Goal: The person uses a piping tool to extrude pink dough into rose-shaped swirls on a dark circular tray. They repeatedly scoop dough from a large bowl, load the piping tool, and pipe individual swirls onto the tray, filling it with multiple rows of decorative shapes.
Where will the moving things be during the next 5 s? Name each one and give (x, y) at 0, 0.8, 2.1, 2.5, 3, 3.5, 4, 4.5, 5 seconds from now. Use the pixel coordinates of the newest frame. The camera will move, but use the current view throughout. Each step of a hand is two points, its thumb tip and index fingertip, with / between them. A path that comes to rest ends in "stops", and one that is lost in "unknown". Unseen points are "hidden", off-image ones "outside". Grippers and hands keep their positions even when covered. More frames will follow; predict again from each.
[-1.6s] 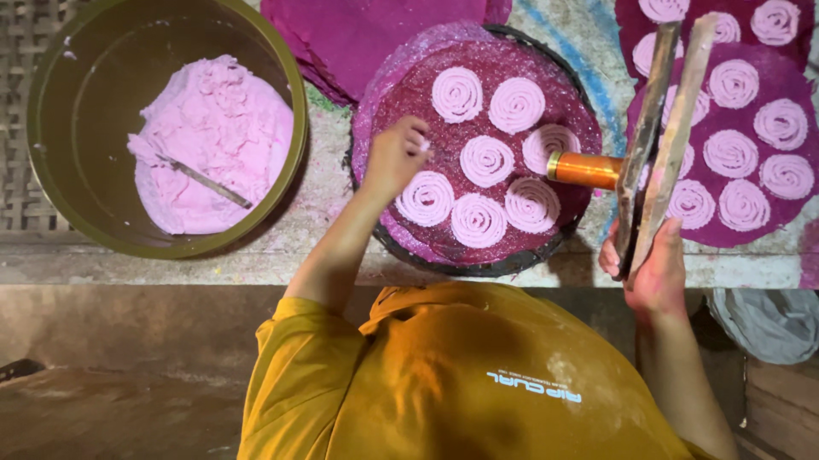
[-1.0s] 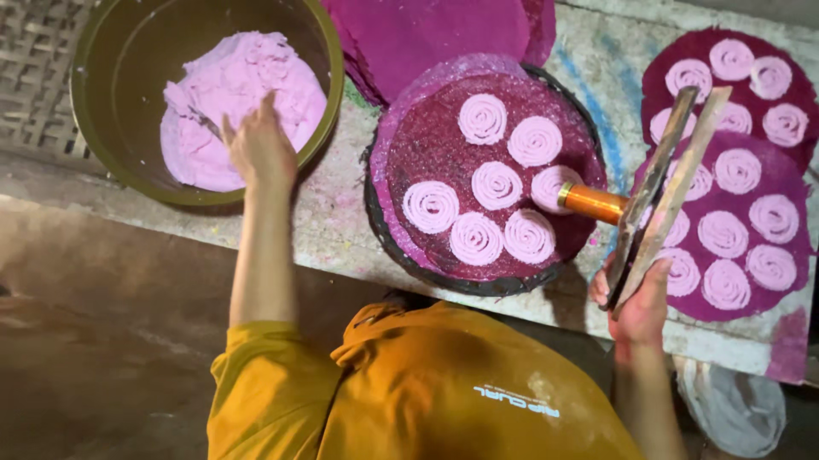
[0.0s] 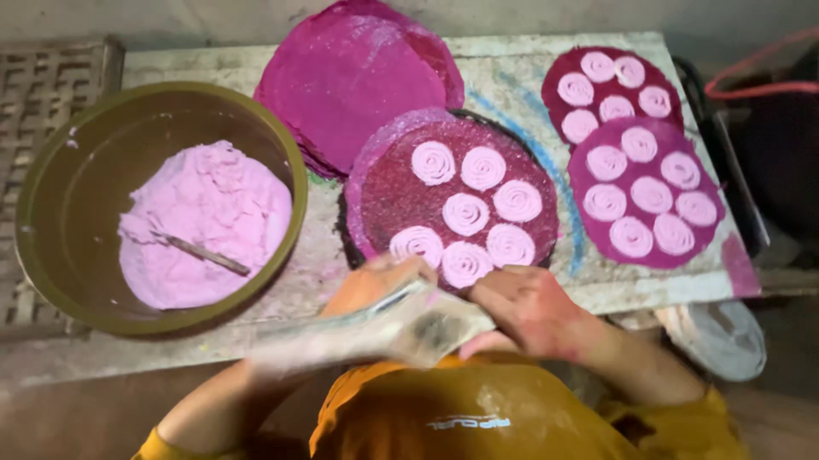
dough press barrel with dark handles and copper nozzle: (390, 310) (68, 360) (75, 264) (154, 278) (170, 276) (180, 267) (72, 246) (52, 222) (271, 277)
wooden-handled press plunger: (435, 330) (313, 363) (25, 173) (176, 184) (192, 187) (203, 178) (28, 165) (8, 146) (323, 224)
thin wooden-handled knife: (200, 253) (200, 253) (303, 263) (280, 222) (205, 271) (205, 266) (205, 266) (237, 248) (202, 200)
left hand: (422, 339)/(428, 291) (126, 364)/(147, 333) (107, 246)/(46, 226) (197, 267)/(140, 227) (195, 265)/(198, 250) (200, 259)/(185, 239) (118, 240)/(17, 213) (90, 219)/(40, 193) (303, 310)/(300, 266)
right hand: (478, 356)/(489, 307) (362, 337)/(358, 297) (342, 265)/(290, 261) (308, 214)/(303, 217) (257, 270)/(241, 263) (243, 272)/(228, 269) (240, 275)/(204, 256) (271, 267)/(257, 246) (331, 214)/(294, 98)

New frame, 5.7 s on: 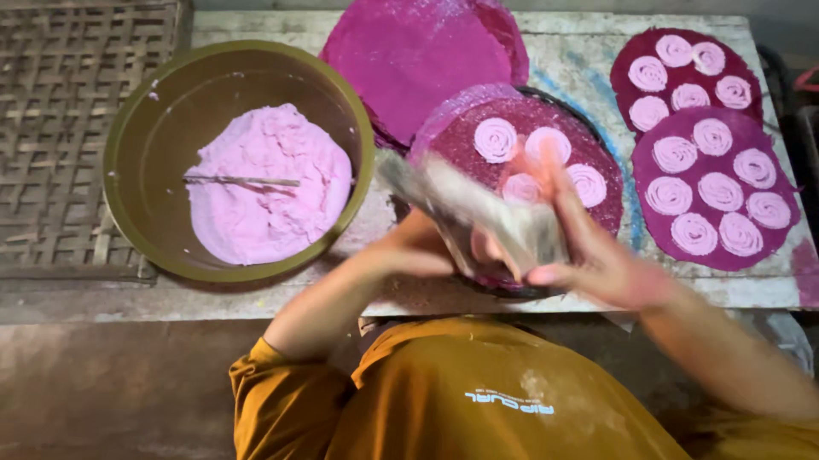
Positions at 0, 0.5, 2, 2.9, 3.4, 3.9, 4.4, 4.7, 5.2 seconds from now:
dough press barrel with dark handles and copper nozzle: (454, 236) (582, 148) (456, 163) (434, 151) (454, 133) (459, 160) (437, 127) (422, 143) (491, 159)
wooden-handled press plunger: (509, 230) (651, 152) (490, 148) (469, 135) (492, 117) (501, 141) (471, 110) (457, 127) (529, 142)
left hand: (488, 263)/(506, 215) (407, 160)/(409, 147) (397, 105)/(409, 100) (366, 78)/(382, 74) (387, 58)/(406, 51) (393, 89)/(412, 82) (368, 51)/(386, 52) (354, 71)/(370, 65) (430, 81)/(449, 78)
right hand: (534, 275)/(525, 181) (618, 228)/(588, 189) (522, 171)/(533, 216) (505, 163)/(519, 211) (524, 147)/(548, 188) (536, 167)/(554, 218) (502, 134)/(518, 176) (489, 147)/(501, 194) (558, 169)/(571, 214)

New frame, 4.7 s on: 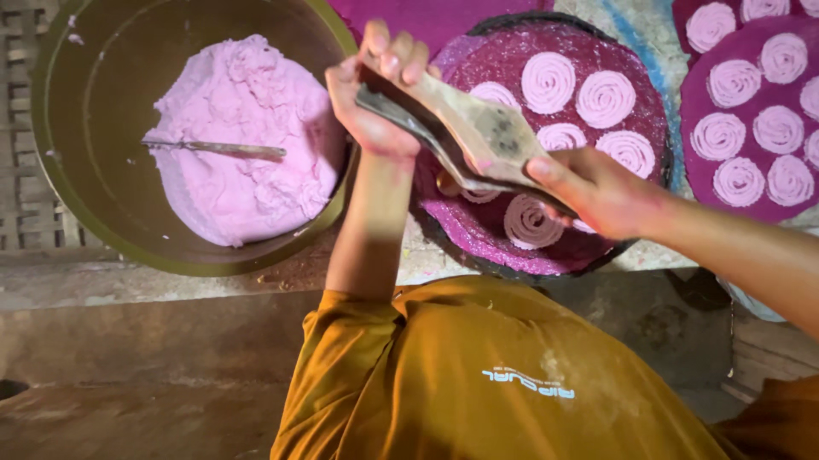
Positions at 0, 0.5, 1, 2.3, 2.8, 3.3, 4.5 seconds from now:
dough press barrel with dark handles and copper nozzle: (450, 156) (536, 160) (606, 159) (606, 124) (661, 142) (667, 145) (676, 153)
wooden-handled press plunger: (496, 134) (588, 139) (678, 140) (658, 114) (718, 148) (726, 150) (741, 161)
left hand: (353, 60)/(376, 52) (456, 60)/(483, 55) (522, 41)/(555, 41) (470, 155)/(478, 143) (452, 166)/(468, 149) (436, 172)/(450, 148) (400, 152)/(393, 126)
right hand: (539, 161)/(546, 206) (620, 173)/(625, 219) (686, 187)/(670, 231) (664, 161)/(605, 162) (726, 198)/(641, 199) (727, 207)/(651, 189) (730, 220)/(663, 202)

